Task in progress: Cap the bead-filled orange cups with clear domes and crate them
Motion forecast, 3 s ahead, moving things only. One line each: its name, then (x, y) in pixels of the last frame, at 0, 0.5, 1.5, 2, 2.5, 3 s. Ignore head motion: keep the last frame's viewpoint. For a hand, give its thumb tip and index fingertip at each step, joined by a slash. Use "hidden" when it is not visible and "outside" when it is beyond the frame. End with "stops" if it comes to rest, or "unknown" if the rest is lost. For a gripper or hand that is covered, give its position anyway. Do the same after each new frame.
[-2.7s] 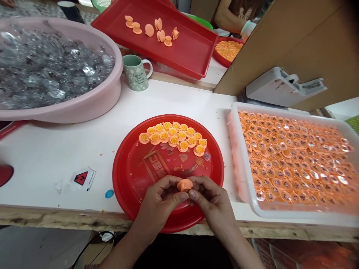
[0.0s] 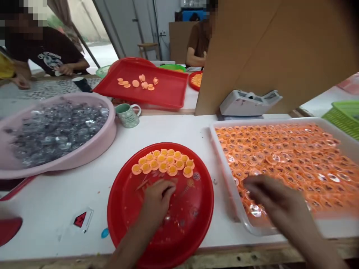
orange bead-filled cup: (188, 172) (189, 176) (159, 202) (164, 205) (167, 202) (176, 201)
clear plastic dome: hidden hidden hidden (181, 204) (172, 212) (173, 204)
left hand: (174, 185)/(178, 190) (184, 177)/(189, 183) (159, 207)/(161, 198) (165, 210)/(163, 204) (161, 199)/(165, 193) (172, 208)/(175, 197)
right hand: (247, 185)/(246, 183) (204, 191)/(197, 192) (181, 184)/(178, 182) (178, 203)/(186, 205) (172, 212)/(176, 210) (180, 205)/(176, 208)

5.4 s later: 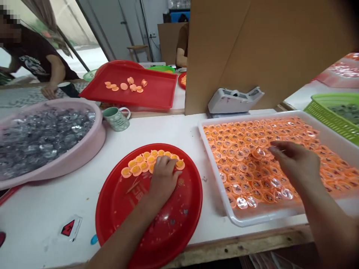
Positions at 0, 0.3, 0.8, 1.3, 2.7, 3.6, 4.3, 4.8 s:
orange bead-filled cup: (180, 164) (183, 173) (155, 205) (154, 207) (146, 205) (157, 207) (159, 209) (158, 205)
clear plastic dome: hidden hidden hidden hidden (166, 186) (157, 206) (163, 201) (166, 199)
left hand: (177, 168)/(178, 165) (179, 173)/(181, 181) (156, 207)/(152, 199) (156, 211)/(156, 197) (147, 207)/(148, 198) (158, 211)/(161, 199) (158, 212)/(160, 203) (158, 208)/(159, 198)
right hand: (262, 154)/(262, 151) (196, 210)/(189, 218) (188, 208)/(177, 203) (180, 203)/(175, 209) (168, 187)/(167, 191) (159, 212)/(157, 203) (163, 203)/(162, 194) (168, 200)/(168, 189)

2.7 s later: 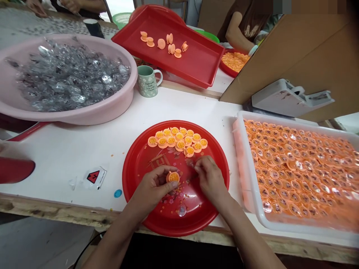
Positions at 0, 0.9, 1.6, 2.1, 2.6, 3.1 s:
orange bead-filled cup: (173, 178) (184, 182) (188, 185) (184, 181) stops
clear plastic dome: (194, 166) (192, 183) (197, 180) (201, 179) (199, 182) (198, 182)
left hand: (181, 181)/(179, 172) (192, 188)/(192, 177) (193, 189)/(192, 180) (191, 185)/(190, 176) stops
right hand: (197, 167)/(195, 170) (194, 189)/(191, 180) (198, 182)/(196, 173) (204, 181)/(202, 170) (206, 181)/(207, 177) (200, 184)/(204, 181)

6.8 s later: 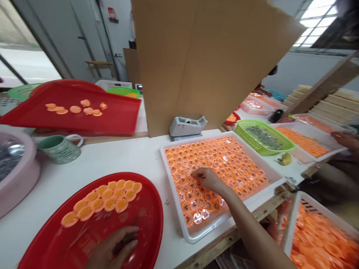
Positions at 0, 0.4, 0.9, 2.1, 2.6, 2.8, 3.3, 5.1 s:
orange bead-filled cup: (70, 220) (70, 220) (70, 222) (108, 238) (116, 231) (123, 225) (116, 236) hidden
clear plastic dome: outside outside hidden (129, 235) (120, 233) (125, 227) (118, 238) hidden
left hand: (136, 236)/(139, 228) (67, 254)/(77, 252) (63, 231)/(70, 219) (101, 229)/(112, 225) (108, 228)/(118, 218) (116, 230)/(124, 216) (111, 244)/(117, 219) outside
right hand: (200, 177)/(196, 177) outside (132, 267)/outside (123, 235)/(128, 228) (113, 235)/(124, 231) (118, 232)/(126, 229) (124, 234)/(120, 237) unknown

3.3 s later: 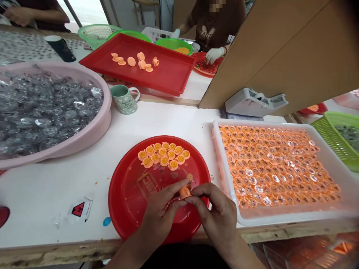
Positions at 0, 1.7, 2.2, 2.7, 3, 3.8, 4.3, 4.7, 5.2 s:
orange bead-filled cup: (148, 162) (148, 162) (148, 162) (148, 162) (148, 162) (148, 162) (147, 163) (153, 176) (167, 184)
handful of clear plastic domes: hidden hidden hidden (52, 143) (152, 194) (136, 215) stops
clear plastic dome: hidden hidden hidden hidden hidden hidden hidden (171, 187) (179, 186)
left hand: (184, 198)/(189, 180) (42, 132)/(41, 131) unknown

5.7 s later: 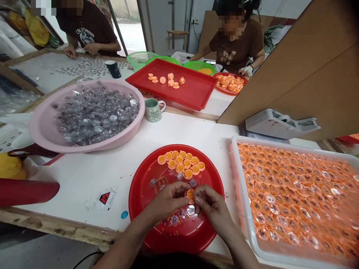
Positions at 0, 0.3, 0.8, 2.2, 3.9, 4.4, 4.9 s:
orange bead-filled cup: (191, 195) (193, 195) (192, 199) (196, 202) hidden hidden hidden
orange bead-filled cup: (188, 174) (188, 174) (188, 174) (188, 174) (188, 174) (190, 172) (183, 192)
clear plastic dome: (194, 195) (193, 195) (191, 199) (197, 203) hidden hidden hidden
right hand: (195, 196)/(194, 198) (195, 200)/(193, 200) (198, 199)/(194, 199) (202, 204)/(202, 204) unknown

